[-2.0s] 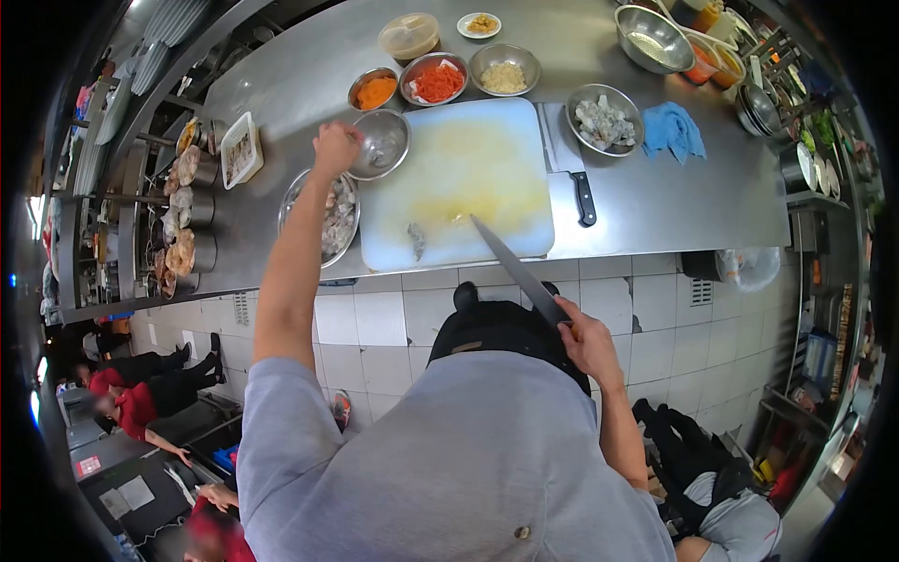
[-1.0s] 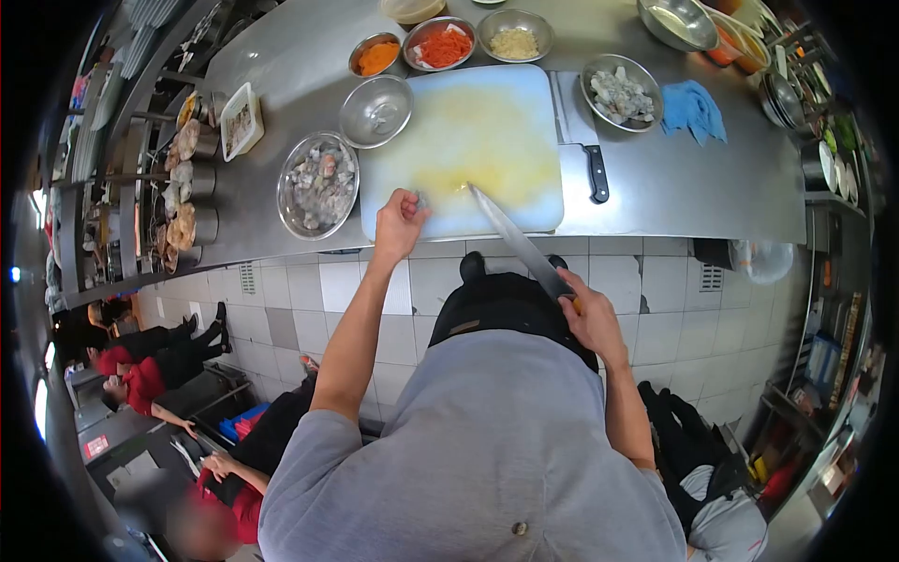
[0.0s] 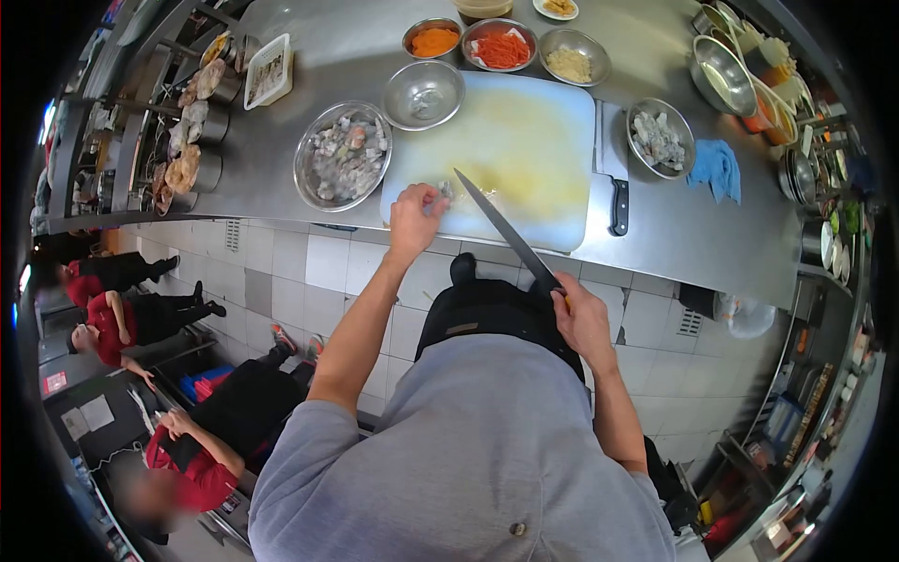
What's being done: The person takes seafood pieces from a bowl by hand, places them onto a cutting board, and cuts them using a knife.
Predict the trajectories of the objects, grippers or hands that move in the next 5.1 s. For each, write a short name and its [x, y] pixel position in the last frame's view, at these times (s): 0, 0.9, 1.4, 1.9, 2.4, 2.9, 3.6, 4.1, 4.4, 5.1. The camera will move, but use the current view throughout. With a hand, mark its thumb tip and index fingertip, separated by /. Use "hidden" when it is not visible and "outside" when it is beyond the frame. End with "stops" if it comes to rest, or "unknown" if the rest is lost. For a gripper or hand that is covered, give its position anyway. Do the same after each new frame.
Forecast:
long knife with yellow handle: [513, 237] [491, 233] [498, 246] [538, 270] [553, 289] [536, 270] [526, 260] [523, 257] [525, 255] [520, 250]
raw peeled shrimp: [442, 192] [440, 203] [446, 201] [467, 194] [625, 118] hidden hidden hidden hidden hidden
left hand: [443, 203]/[433, 193] [446, 206]/[441, 193] [447, 206]/[444, 201] [455, 206]/[462, 194] [638, 130]/[630, 119] [451, 188]/[451, 178] [319, 150]/[323, 131] [321, 155]/[325, 145] [316, 156]/[319, 149] [323, 181]/[326, 169]
right hand: [556, 294]/[558, 275] [534, 284]/[532, 264] [528, 291]/[519, 263] [579, 318]/[574, 303] [584, 329]/[583, 315] [578, 317]/[577, 304] [572, 306]/[571, 297] [568, 305]/[568, 291] [569, 302]/[569, 289] [566, 296]/[566, 282]

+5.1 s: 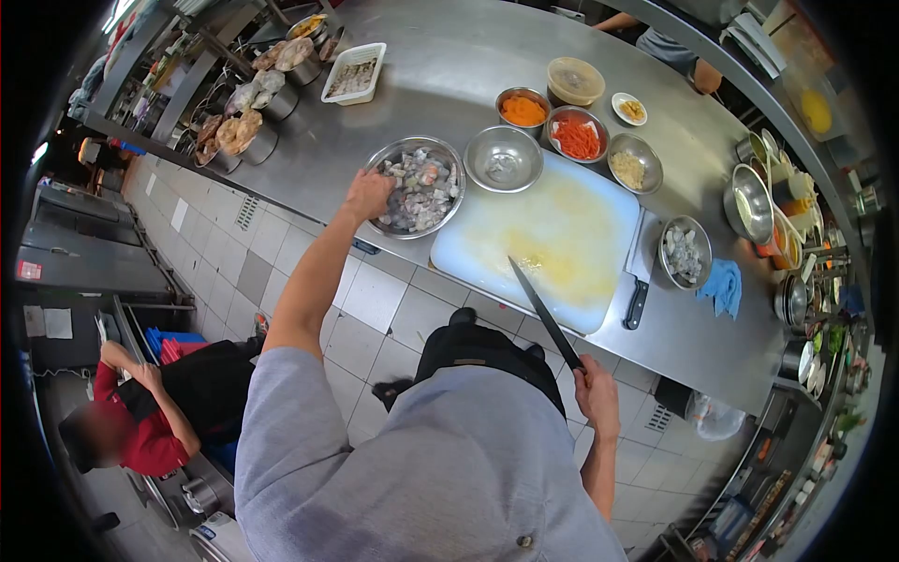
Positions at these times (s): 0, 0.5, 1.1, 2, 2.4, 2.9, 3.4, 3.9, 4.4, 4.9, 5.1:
long knife with yellow handle: [549, 323] [548, 319] [547, 314] [544, 314] [542, 304] [544, 318] [546, 347] [556, 357] [564, 356] [561, 343] [560, 341]
raw peeled shrimp: hidden [396, 164] [436, 206] [509, 254] [503, 255] [504, 261] [503, 258] [509, 249] stops
left hand: [381, 203]/[387, 192] [395, 170]/[389, 151] [430, 213]/[434, 199] [504, 262]/[504, 254] [503, 261]/[502, 247] [507, 258]/[501, 250] [504, 257]/[495, 252] [519, 255]/[509, 244] [508, 253]/[504, 250] [508, 257]/[511, 251] [513, 260]/[510, 257]
right hand: [578, 371]/[581, 360] [576, 366]/[578, 357] [579, 364]/[581, 354] [554, 359]/[563, 332] [552, 345]/[558, 317] [559, 364]/[563, 336] [561, 392]/[566, 364] [572, 405]/[579, 379] [578, 407]/[587, 380] [577, 393]/[584, 366] [577, 391]/[584, 364]

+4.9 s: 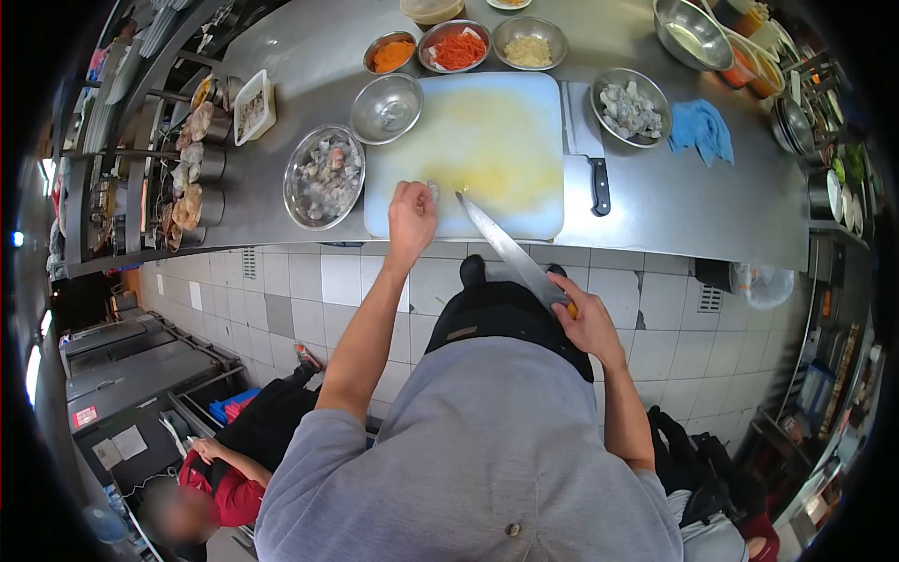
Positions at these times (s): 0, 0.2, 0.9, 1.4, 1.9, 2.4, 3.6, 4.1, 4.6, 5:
long knife with yellow handle: [515, 260] [514, 257] [513, 255] [504, 252] [503, 252] [503, 254] [510, 248] [512, 246] [476, 226] [464, 227]
raw peeled shrimp: [433, 191] [429, 188] [426, 191] [431, 200] [433, 197] [430, 200] [429, 196] [429, 196] [422, 202] [420, 206]
left hand: [428, 196]/[428, 189] [434, 197]/[431, 195] [427, 198]/[422, 200] [419, 203]/[417, 203] [433, 204]/[430, 203] [416, 199]/[419, 202] [391, 116]/[386, 112] [372, 109]/[377, 99] [426, 210]/[413, 193] [424, 211]/[416, 200]
right hand: [557, 308]/[552, 275] [556, 306]/[551, 274] [556, 303]/[551, 270] [548, 293]/[538, 260] [547, 294]/[538, 261] [547, 296]/[538, 262] [552, 302]/[549, 268] [552, 301]/[552, 273] [520, 272]/[520, 252] [516, 267]/[510, 249]

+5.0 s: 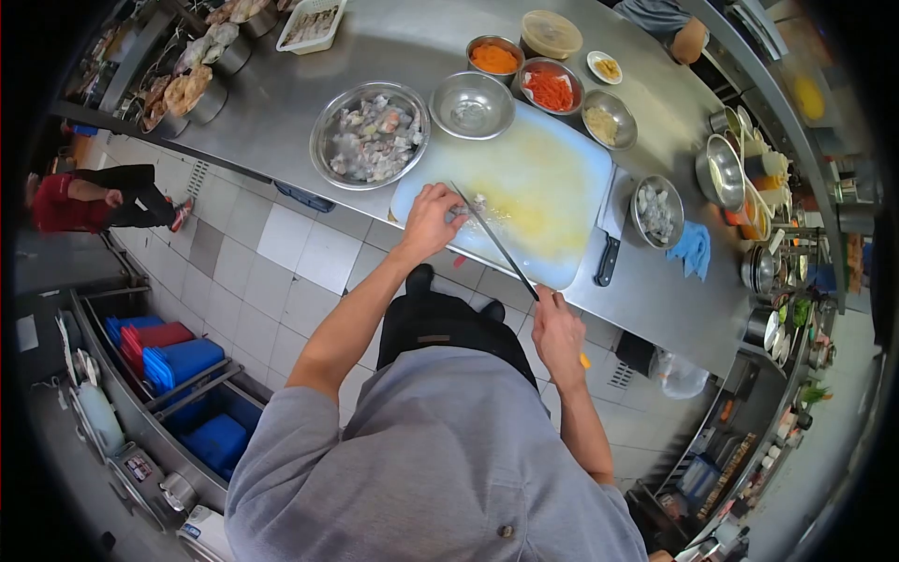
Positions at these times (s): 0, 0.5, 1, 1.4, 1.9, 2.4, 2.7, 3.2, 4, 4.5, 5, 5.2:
long knife with yellow handle: [506, 254] [514, 262] [542, 314] [549, 331] [536, 303] [528, 287] [527, 289] [528, 290] [530, 290] [528, 286] [540, 280] [536, 268]
raw peeled shrimp: [458, 212] [465, 210] [494, 202] [655, 207] hidden hidden hidden hidden hidden hidden hidden hidden
raw peeled shrimp: hidden hidden hidden hidden hidden hidden hidden hidden hidden [394, 153] [484, 209] [489, 205]
left hand: [463, 219]/[461, 206] [459, 221]/[455, 210] [496, 213]/[500, 200] [665, 221]/[664, 199] [409, 168]/[411, 158] [358, 174]/[358, 159] [356, 135]/[356, 134] [394, 160]/[390, 150] [365, 142]/[359, 143] [400, 163]/[383, 162] [485, 219]/[482, 203] [483, 213]/[479, 200]
right hand: [541, 308]/[540, 290] [542, 306]/[540, 290] [563, 361]/[564, 349] [568, 368]/[569, 356] [566, 353]/[567, 340] [557, 341]/[559, 328] [550, 344]/[553, 332] [554, 344]/[556, 331] [557, 338]/[559, 324] [556, 338]/[558, 325] [558, 332]/[562, 318] [544, 325]/[552, 303]

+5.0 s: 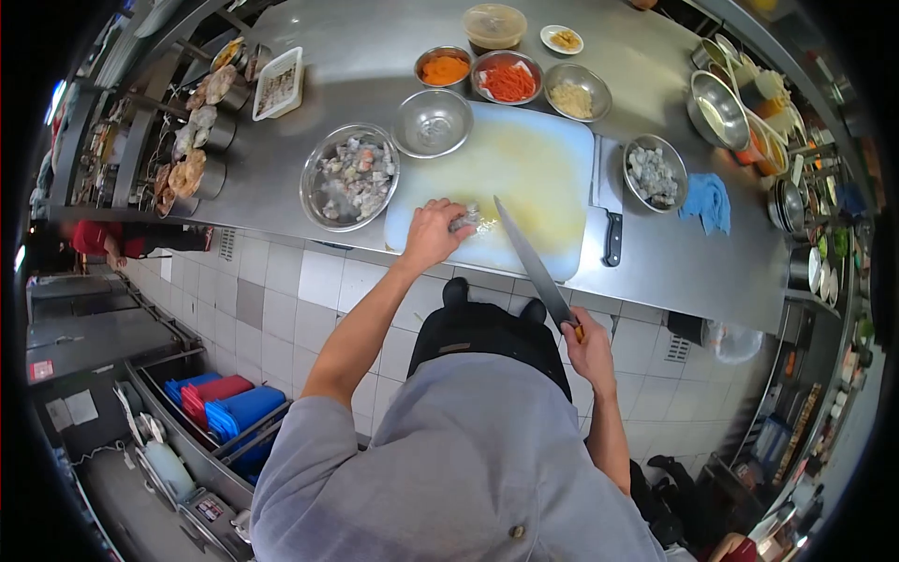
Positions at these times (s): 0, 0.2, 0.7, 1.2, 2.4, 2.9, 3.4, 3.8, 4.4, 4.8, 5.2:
long knife with yellow handle: [538, 275] [533, 264] [510, 255] [514, 275] [533, 308] [538, 296] [518, 292] [525, 293] [543, 295] [540, 291] [541, 286]
left hand: [470, 229]/[464, 213] [466, 223]/[460, 211] [463, 222]/[460, 208] [462, 221]/[453, 210] [455, 219]/[454, 216] [456, 222]/[453, 219] [443, 211]/[444, 214] [420, 128]/[423, 130] [411, 128]/[424, 118] [408, 136]/[419, 119] [454, 208]/[443, 211]
right hand: [566, 325]/[569, 310] [554, 320]/[558, 296] [529, 298]/[532, 270] [539, 321]/[540, 292] [563, 360]/[566, 330] [564, 348]/[568, 319] [550, 339]/[548, 309] [555, 341]/[556, 311] [566, 351]/[571, 321] [567, 346]/[570, 317] [568, 340]/[573, 325]

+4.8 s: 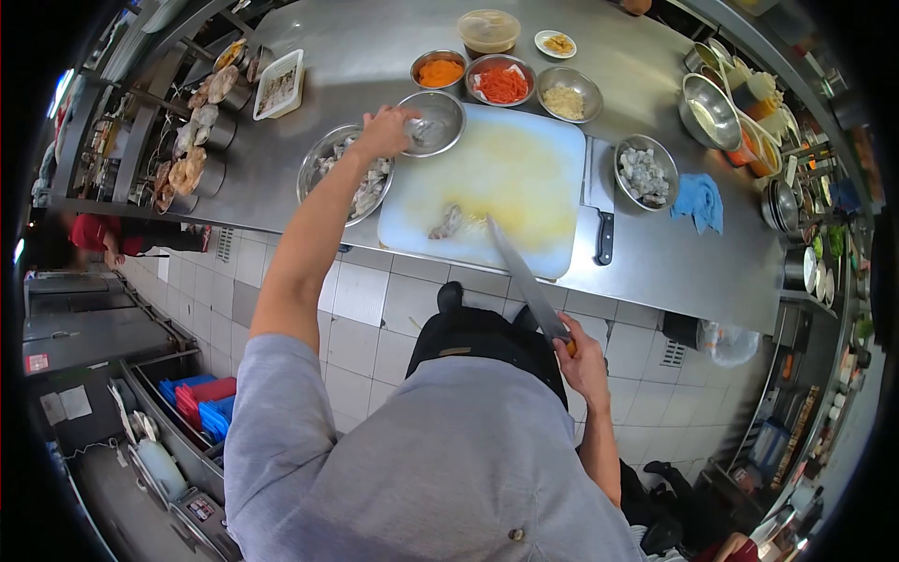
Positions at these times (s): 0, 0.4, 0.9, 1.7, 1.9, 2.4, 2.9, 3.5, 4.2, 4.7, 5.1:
long knife with yellow handle: [531, 288] [532, 283] [504, 266] [543, 282] [547, 293] [553, 311] [547, 306] [533, 281] [533, 287] [533, 287] [514, 272]
raw peeled shrimp: [447, 222] [451, 220] [440, 231] [450, 223] [462, 221] [616, 151] hidden hidden hidden hidden hidden
raw peeled shrimp: hidden hidden hidden hidden hidden hidden hidden hidden [327, 172] [433, 202] [455, 215]
left hand: [403, 136]/[414, 120] [447, 206]/[436, 209] [447, 240]/[438, 226] [443, 239]/[440, 224] [452, 235]/[459, 218] [633, 160]/[619, 144] [475, 197]/[472, 195] [340, 196]/[337, 191] [339, 178]/[334, 171] [428, 211]/[421, 206] [452, 221]/[442, 218]
right hand: [558, 342]/[561, 314] [559, 337]/[564, 322] [548, 307]/[543, 288] [592, 317]/[587, 309] [585, 332]/[584, 323] [578, 350]/[579, 342] [575, 353]/[577, 344] [573, 328]/[572, 315] [568, 334]/[568, 323] [563, 335]/[566, 325] [535, 317]/[541, 290]

